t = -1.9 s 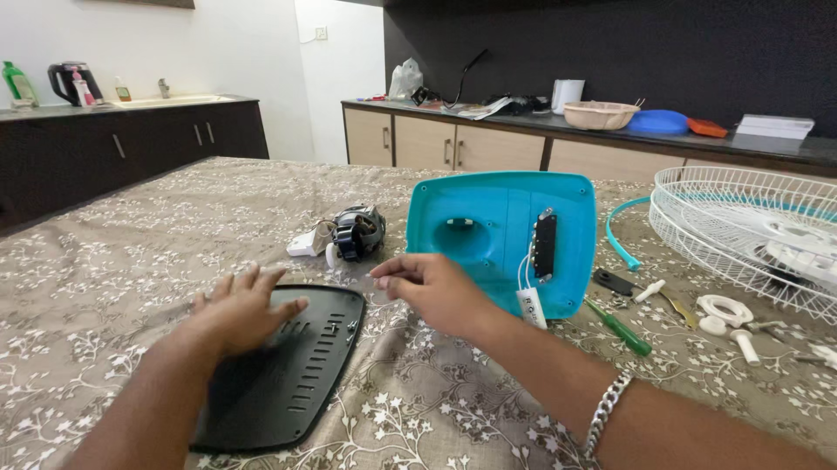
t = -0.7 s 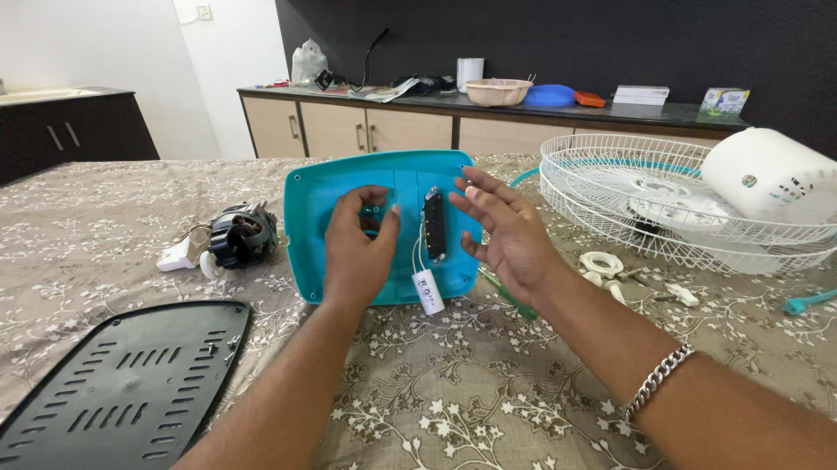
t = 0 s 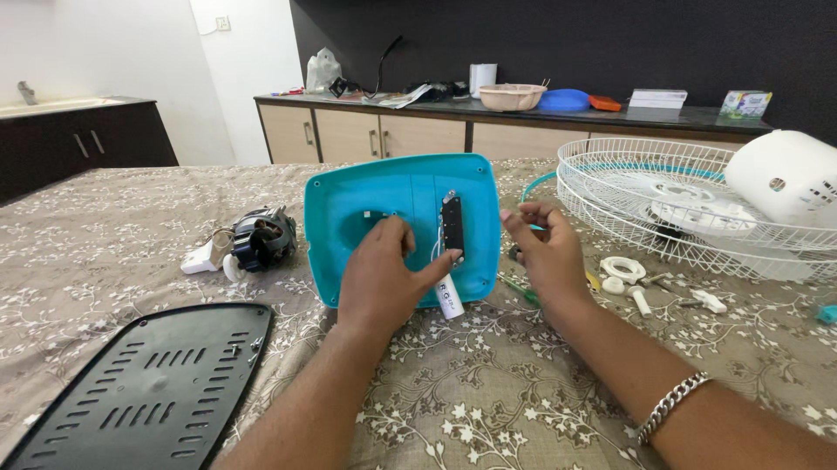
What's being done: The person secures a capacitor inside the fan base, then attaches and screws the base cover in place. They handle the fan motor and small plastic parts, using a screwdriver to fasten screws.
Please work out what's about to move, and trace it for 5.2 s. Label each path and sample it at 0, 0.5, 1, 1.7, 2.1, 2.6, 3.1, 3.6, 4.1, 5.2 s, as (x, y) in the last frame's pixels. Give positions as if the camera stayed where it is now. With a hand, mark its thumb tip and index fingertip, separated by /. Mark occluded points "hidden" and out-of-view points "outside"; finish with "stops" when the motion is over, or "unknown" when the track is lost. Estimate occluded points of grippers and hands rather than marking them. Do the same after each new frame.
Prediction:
teal plastic fan base: (403, 228) (403, 228) (403, 228) (403, 228) (403, 228) (403, 228) (403, 228) (403, 228) (403, 228) (430, 225)
white cylindrical capacitor: (447, 296) (443, 294) (380, 235) (384, 240) (378, 241) (382, 230) (391, 230) (392, 229) (390, 247) (413, 248)
left hand: (456, 258)/(405, 255) (461, 285)/(432, 242) (405, 240)/(383, 208) (402, 245)/(383, 218) (390, 226)/(383, 225) (392, 243)/(388, 218) (401, 246)/(389, 210) (396, 235)/(378, 228) (380, 245)/(393, 231) (436, 266)/(417, 231)
right hand: (508, 216)/(518, 213) (520, 214)/(517, 217) (507, 235)/(509, 255) (527, 230)/(523, 232) (521, 234)/(520, 237) (519, 236)/(517, 238) (517, 237)/(515, 239) (517, 239)/(515, 240) (515, 232)/(509, 227) (507, 240)/(517, 233)

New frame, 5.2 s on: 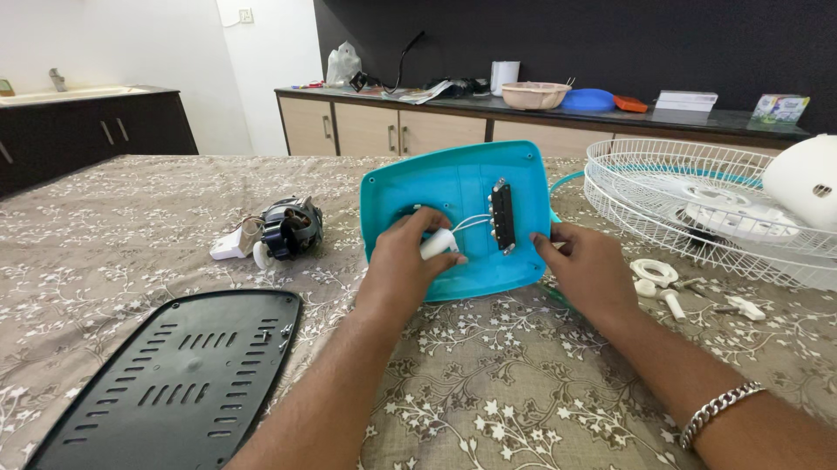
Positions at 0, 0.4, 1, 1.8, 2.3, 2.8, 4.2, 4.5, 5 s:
green-handled screwdriver: (555, 294) (555, 294) (555, 294) (555, 294) (555, 294) (555, 294) (611, 193) (557, 219) (475, 286)
left hand: (463, 261)/(444, 225) (444, 239)/(441, 212) (443, 244)/(436, 221) (445, 246)/(439, 228) (450, 260)/(452, 235) stops
right hand: (534, 237)/(543, 231) (551, 205)/(541, 194) (463, 256)/(454, 255) (456, 251)/(461, 252) (459, 253)/(461, 255) (457, 249)/(452, 249) (602, 183)/(593, 187) (527, 227)/(525, 210) (471, 297)/(448, 270)

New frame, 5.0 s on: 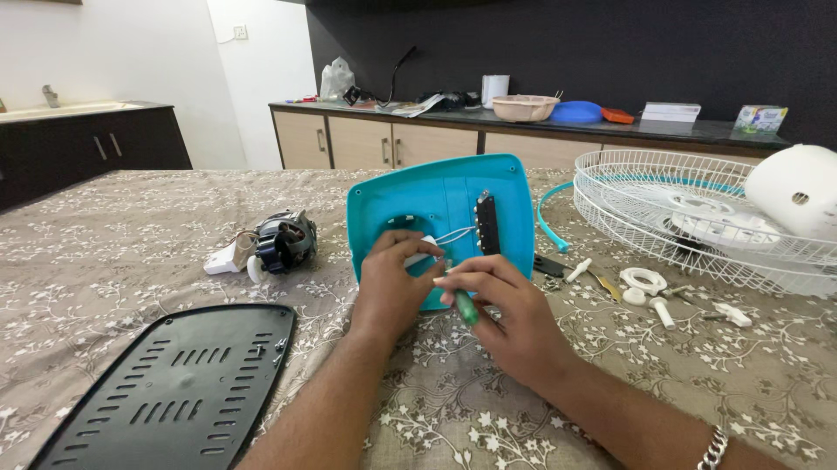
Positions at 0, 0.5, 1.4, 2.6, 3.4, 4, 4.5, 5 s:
green-handled screwdriver: (462, 300) (476, 276) (475, 268) (447, 263) hidden hidden (437, 266) hidden
left hand: (440, 266)/(435, 251) (436, 268)/(436, 249) (438, 265)/(433, 252) (436, 265)/(431, 250) (433, 265)/(432, 247) (430, 269)/(430, 246) (426, 265)/(425, 245) (407, 238)/(387, 212)
right hand: (462, 309)/(439, 283) (463, 284)/(461, 268) (465, 276)/(468, 257) (457, 282)/(443, 248) (451, 296)/(438, 258) (447, 294)/(423, 264) (447, 298)/(420, 274) (452, 290)/(427, 253)

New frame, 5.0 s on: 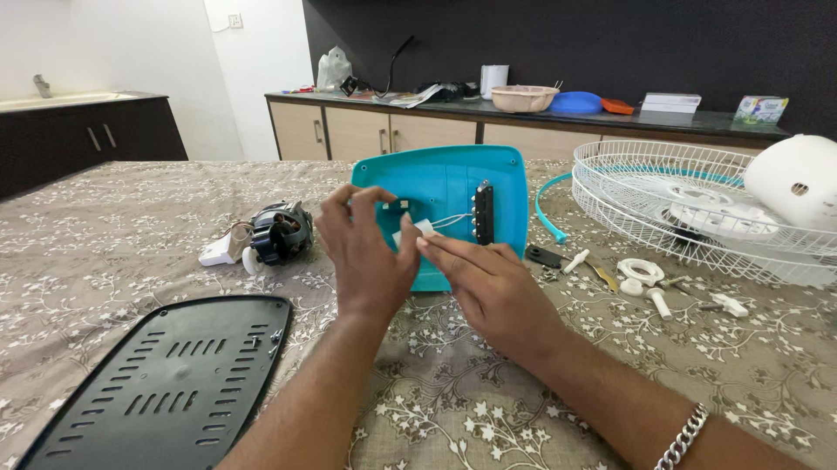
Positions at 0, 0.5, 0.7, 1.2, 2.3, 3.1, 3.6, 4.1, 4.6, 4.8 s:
green-handled screwdriver: hidden hidden hidden hidden hidden hidden (444, 284) (446, 274) (498, 237) (528, 250)
left hand: (405, 228)/(384, 201) (364, 209)/(360, 216) (364, 207)/(361, 217) (366, 207)/(360, 217) (367, 209)/(362, 219) (368, 209)/(364, 219) (367, 208)/(365, 219) (367, 208)/(364, 220) (394, 224)/(345, 222) (371, 256)/(311, 220)
right hand: (450, 280)/(424, 243) (447, 283)/(411, 264) (445, 284)/(430, 242) (456, 282)/(432, 244) (454, 276)/(439, 240) (449, 283)/(436, 256) (448, 288)/(436, 279) (432, 287)/(444, 271) (480, 243)/(490, 211) (505, 253)/(503, 217)

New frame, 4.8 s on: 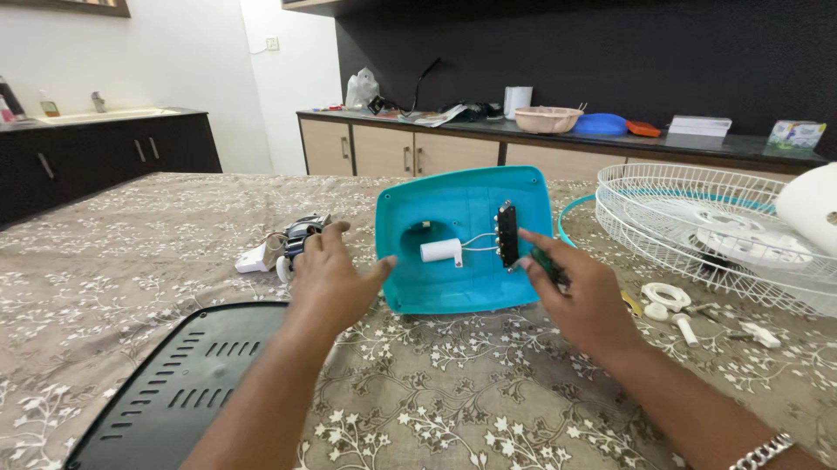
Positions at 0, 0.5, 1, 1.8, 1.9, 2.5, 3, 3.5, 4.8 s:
teal plastic fan base: (463, 240) (463, 240) (463, 240) (460, 237) (462, 235) (456, 189) (454, 232) (452, 234) (447, 224)
green-handled screwdriver: (545, 264) (497, 322) (510, 332) (632, 329) stops
black vented base cover: (209, 381) (209, 381) (209, 381) (209, 381) (209, 381) (209, 381) (209, 381) (209, 381) (341, 384)
left hand: (391, 266)/(335, 230) (276, 381)/(227, 336) (244, 387)/(225, 347) (383, 192)/(386, 197) (381, 190)/(396, 201) (369, 147)/(386, 160) (376, 187)/(385, 194) (366, 222)/(333, 213) (255, 356)/(254, 356)
right hand: (522, 266)/(521, 231) (491, 330)/(476, 303) (498, 347)/(473, 324) (575, 272)/(575, 270) (559, 260)/(562, 258) (515, 197)/(514, 199) (505, 254)/(509, 231) (505, 259)/(537, 233) (503, 261)/(486, 283)

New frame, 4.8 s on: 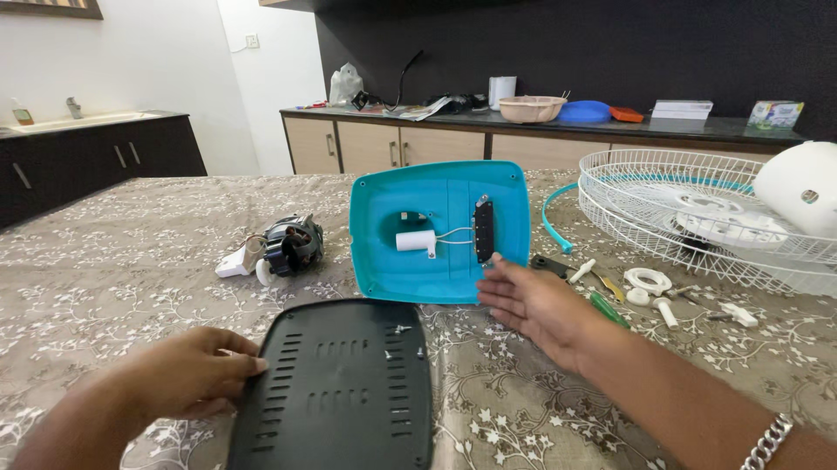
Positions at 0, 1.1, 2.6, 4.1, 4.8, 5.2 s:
black vented base cover: (340, 385) (532, 339) (506, 154) (442, 210) (442, 233) (438, 235)
left hand: (256, 361)/(254, 361) (486, 220)/(446, 272) (353, 160)/(390, 195) (371, 235)/(373, 221) (365, 247)/(356, 230) (356, 244)/(350, 232)
right hand: (501, 258)/(484, 280) (508, 302)/(502, 305) (528, 212)/(549, 183) (525, 184)/(539, 172) (532, 234)/(536, 213) (528, 237)/(533, 215)

